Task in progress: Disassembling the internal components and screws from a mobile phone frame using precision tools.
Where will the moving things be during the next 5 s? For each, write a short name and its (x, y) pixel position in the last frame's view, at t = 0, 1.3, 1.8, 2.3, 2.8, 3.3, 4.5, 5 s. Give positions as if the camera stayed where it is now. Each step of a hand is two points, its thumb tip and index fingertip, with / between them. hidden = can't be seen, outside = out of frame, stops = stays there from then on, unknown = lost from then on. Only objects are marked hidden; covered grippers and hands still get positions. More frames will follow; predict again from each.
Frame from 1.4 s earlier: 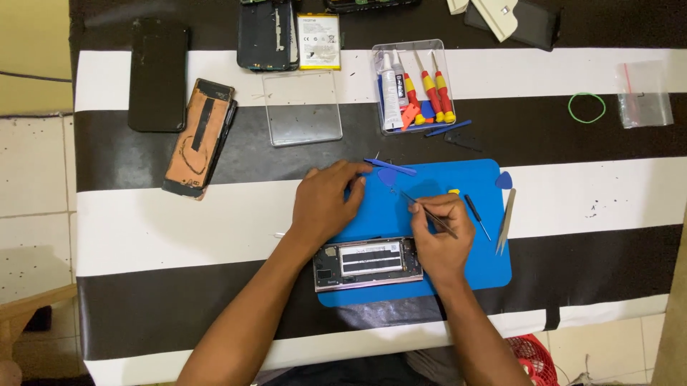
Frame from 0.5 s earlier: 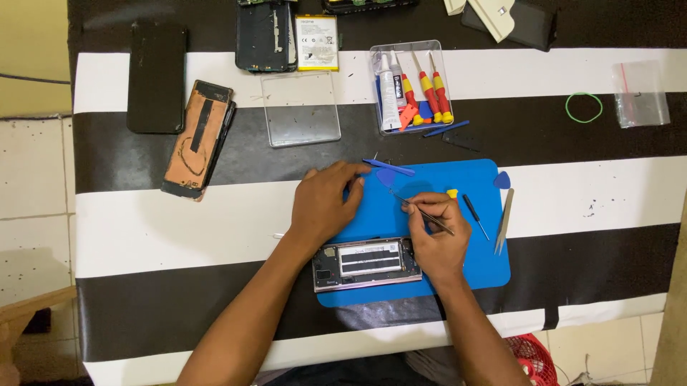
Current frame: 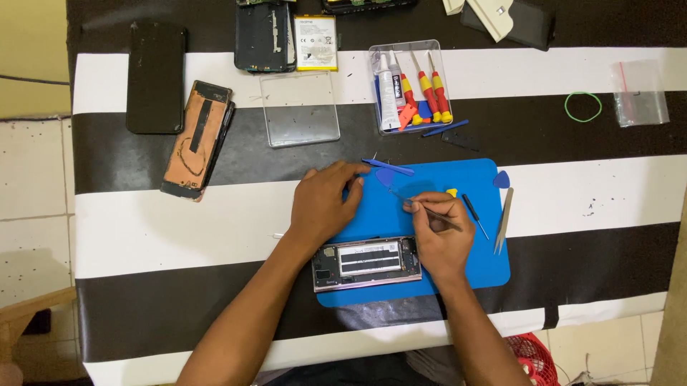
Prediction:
metal tweezers: (433, 213) (447, 277) (435, 293) (445, 277) (448, 271) (449, 271) (552, 256) (484, 199)
left hand: (360, 179)/(366, 170) (373, 261)/(391, 249) (375, 261)/(392, 249) (375, 262)/(394, 249) (376, 262)/(395, 248) (378, 264)/(401, 247) (373, 257)/(394, 238) (386, 258)/(407, 242)
right hand: (418, 201)/(423, 209) (429, 270)/(437, 272) (417, 282)/(426, 283) (427, 269)/(435, 270) (431, 264)/(437, 267) (431, 264)/(439, 265) (535, 249)/(547, 245) (463, 220)/(473, 200)

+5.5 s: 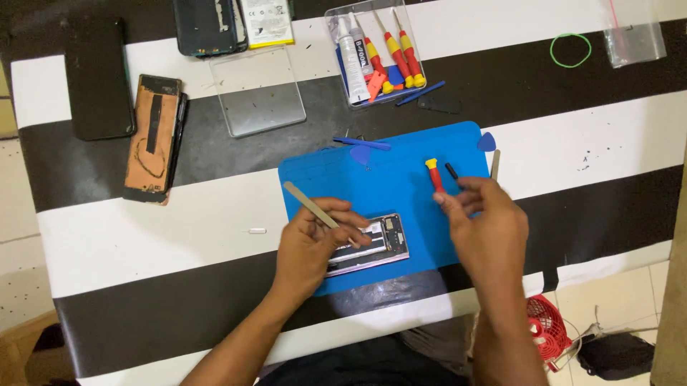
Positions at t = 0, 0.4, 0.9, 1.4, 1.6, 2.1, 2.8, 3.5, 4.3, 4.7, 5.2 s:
red and yellow screwdriver: (438, 187) (455, 207) (441, 210) (434, 214) (433, 215) (423, 226) (414, 233) (415, 229) (416, 228) (421, 221) (411, 227)
left hand: (345, 230)/(348, 207) (350, 214)/(350, 206) stops
right hand: (437, 195)/(459, 187) (442, 219)/(464, 183) (424, 216)/(476, 186) (417, 221)/(464, 191) (416, 221)/(462, 193) (417, 230)/(448, 212) (404, 238)/(429, 231) (413, 237)/(432, 225) (404, 238)/(437, 224) (407, 231)/(444, 214) (405, 234)/(426, 222)

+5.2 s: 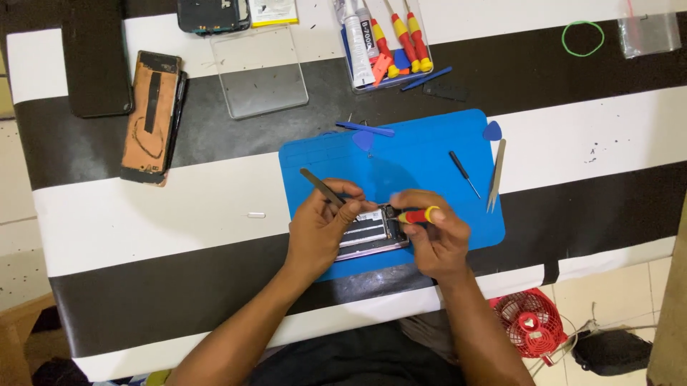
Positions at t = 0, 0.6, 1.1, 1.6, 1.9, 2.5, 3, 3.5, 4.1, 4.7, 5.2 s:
red and yellow screwdriver: (414, 217) (422, 213) (417, 212) (429, 199) (434, 189) (436, 186) (433, 185) (438, 183) (434, 191) (433, 192) (413, 218)
right hand: (409, 224)/(431, 211) (409, 221)/(448, 206) (416, 220)/(437, 202) (411, 207)/(455, 180) (415, 195)/(466, 164) (423, 189)/(472, 158) (419, 189)/(466, 158) (424, 186)/(472, 156) (417, 198)/(463, 165) (420, 198)/(463, 168) (409, 222)/(421, 212)

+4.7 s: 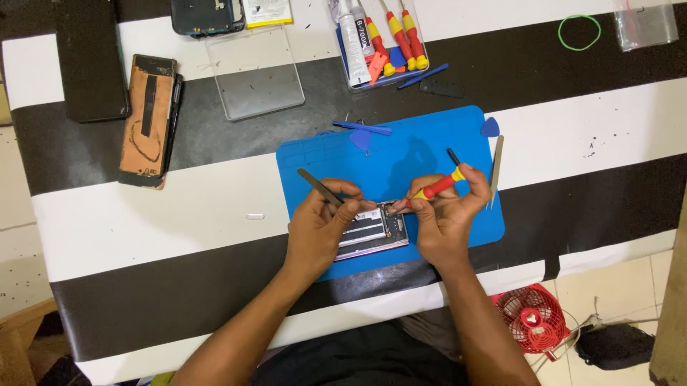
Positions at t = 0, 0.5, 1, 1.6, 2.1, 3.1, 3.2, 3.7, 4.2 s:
red and yellow screwdriver: (430, 190) (411, 216) (418, 204) (437, 192) (432, 195) (439, 191) (439, 192) (422, 196) (472, 179)
right hand: (418, 196)/(460, 165) (407, 220)/(419, 210) (412, 211)/(432, 192) (423, 194)/(465, 174) (426, 201)/(455, 184) (425, 194)/(468, 173) (426, 194)/(469, 173) (420, 201)/(437, 187) (455, 183)/(520, 156)

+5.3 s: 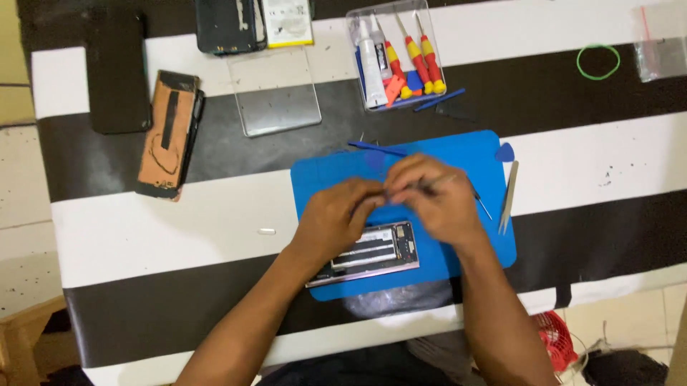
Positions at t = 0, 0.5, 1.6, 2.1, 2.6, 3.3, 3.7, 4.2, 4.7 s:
metal tweezers: (423, 188) (439, 151) (464, 163) (450, 159) (442, 158) (436, 160) (433, 164) stops
left hand: (379, 199)/(387, 191) (338, 152)/(344, 154) (344, 155)/(348, 154) stops
right hand: (387, 194)/(392, 193) (414, 156)/(422, 152) (447, 150)/(457, 153) (442, 150)/(448, 151) (435, 149)/(442, 148) (425, 154)/(440, 148) (419, 157)/(438, 152) stops

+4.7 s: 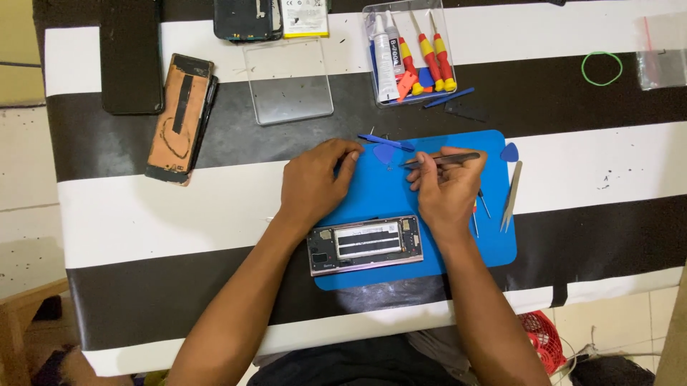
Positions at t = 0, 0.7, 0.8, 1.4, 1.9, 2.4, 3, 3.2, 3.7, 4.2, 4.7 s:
metal tweezers: (439, 160) (440, 160) (441, 160) (449, 158) (468, 231) (466, 226) stops
left hand: (355, 150)/(359, 146) (355, 150)/(358, 148) (355, 151)/(358, 147) (356, 152)/(358, 148) (355, 151)/(358, 148) (356, 151)/(359, 149) (355, 151)/(357, 149) (354, 151)/(358, 150) (355, 151)/(357, 149) (377, 183)/(383, 172) (400, 234)/(409, 228)
right hand: (427, 153)/(445, 150) (427, 153)/(445, 149) (429, 152)/(446, 149) (438, 151)/(451, 150) (459, 223)/(471, 218) (458, 217)/(468, 214) stops

